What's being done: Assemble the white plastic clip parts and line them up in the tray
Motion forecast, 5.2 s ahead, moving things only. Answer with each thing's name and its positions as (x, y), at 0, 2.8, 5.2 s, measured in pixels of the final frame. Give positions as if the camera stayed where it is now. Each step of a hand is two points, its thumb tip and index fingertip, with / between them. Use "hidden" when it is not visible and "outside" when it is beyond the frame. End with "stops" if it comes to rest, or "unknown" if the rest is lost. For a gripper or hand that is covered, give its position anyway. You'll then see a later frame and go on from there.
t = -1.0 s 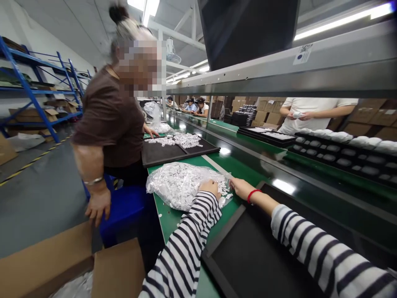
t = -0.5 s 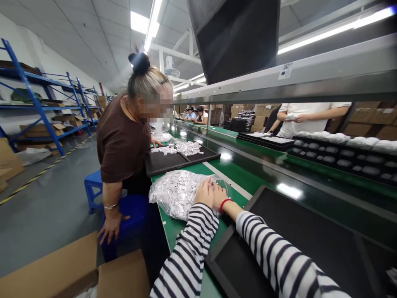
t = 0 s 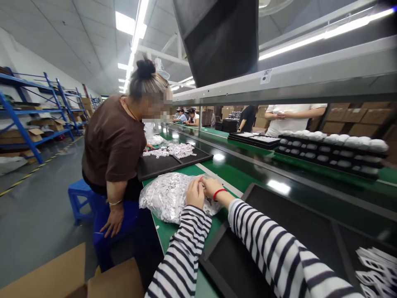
clear plastic bag of white parts: (174, 196) (178, 187) (178, 187)
left hand: (199, 183)/(203, 176) outside outside

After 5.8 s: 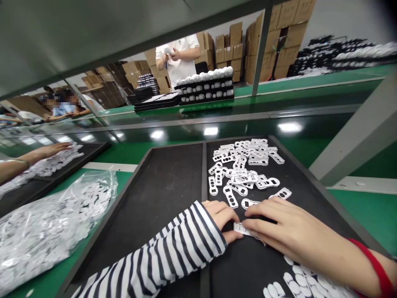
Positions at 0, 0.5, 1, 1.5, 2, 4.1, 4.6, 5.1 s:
left hand: (244, 238)/(237, 223) (241, 235)/(239, 229) (240, 234)/(241, 233) (243, 230)/(241, 229) (242, 230)/(246, 231) (255, 248)/(247, 222) (250, 240)/(249, 223) (249, 237)/(252, 221)
right hand: (257, 228)/(246, 231) (256, 236)/(247, 237) (256, 231)/(249, 233) (256, 228)/(250, 234) (257, 228)/(250, 234) (278, 263)/(269, 246) (275, 203)/(288, 222) (276, 188)/(288, 215)

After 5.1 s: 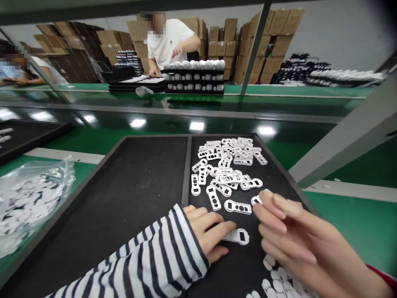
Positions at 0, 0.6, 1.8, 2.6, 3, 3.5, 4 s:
white plastic clip frame: (236, 237) (181, 193) (153, 200) stops
white plastic clip frame: hidden (239, 209) (232, 235) (231, 233) (234, 232) (235, 233) (193, 227)
white plastic clip frame: (259, 199) (259, 199) (259, 199) (259, 199) (259, 199) (259, 199) (266, 206)
left hand: (230, 244)/(235, 226) (172, 198)/(179, 189) (230, 242)/(224, 231) (229, 243)/(229, 227) (230, 243)/(232, 234) (231, 245)/(233, 234) (184, 239)/(189, 231)
right hand: (268, 196)/(278, 226) (270, 244)/(262, 241) (246, 235)/(236, 239) (247, 239)/(240, 239) (250, 238)/(243, 242) (257, 237)/(247, 238) (262, 208)/(255, 206)

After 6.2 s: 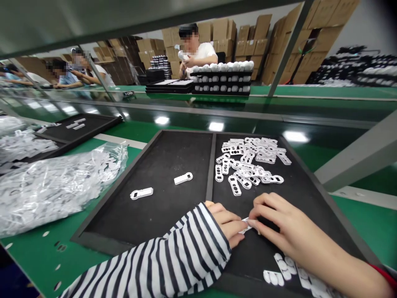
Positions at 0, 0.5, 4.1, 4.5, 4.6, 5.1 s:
white plastic clip frame: (245, 225) (242, 227) (104, 230) stops
white plastic clip frame: (234, 185) (234, 185) (232, 189) (237, 223) stops
small white button insert: hidden hidden (289, 274) (261, 231) (256, 222) (244, 223)
left hand: (246, 236)/(247, 227) (241, 237)/(241, 224) (233, 188)/(233, 185) (239, 236)/(234, 218) (238, 240)/(234, 219) (233, 233)/(236, 221)
right hand: (254, 219)/(252, 225) (255, 231)/(245, 215) (287, 266)/(290, 270) unknown

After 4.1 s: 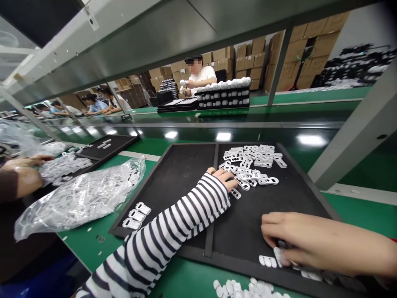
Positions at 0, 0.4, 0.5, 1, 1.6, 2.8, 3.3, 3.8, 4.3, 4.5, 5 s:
white plastic clip frame: (234, 191) (237, 220) (238, 220) stops
small white button insert: (279, 256) (256, 223) (252, 216) (242, 217) (242, 221) (242, 221) (241, 219) (245, 214) (242, 219) (242, 217) (246, 212)
left hand: (234, 190)/(234, 188) (239, 228)/(235, 214) (238, 232)/(234, 215) (234, 226)/(235, 216) (236, 226)/(241, 221) (234, 224)/(237, 222) (232, 222)/(236, 219) (239, 231)/(237, 218) (237, 228)/(234, 224) (237, 230)/(234, 225) (239, 231)/(232, 229)

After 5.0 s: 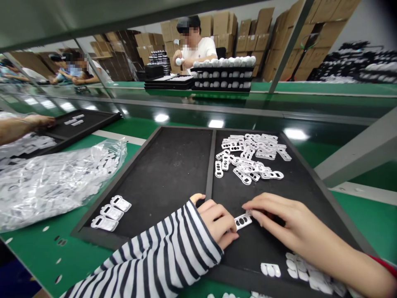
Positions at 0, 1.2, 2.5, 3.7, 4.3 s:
white plastic clip frame: (241, 222) (240, 224) (239, 222) (240, 223) (235, 199)
small white button insert: (249, 213) (242, 223) (242, 221) (242, 223) (239, 199)
left hand: (238, 234)/(231, 231) (238, 232)/(241, 227) (237, 230)/(238, 228) (238, 230)/(239, 226) (230, 198)/(230, 200)
right hand: (255, 213)/(244, 212) (252, 220)/(245, 224) (261, 223)/(248, 226) (257, 227)/(245, 227) (255, 188)/(249, 184)

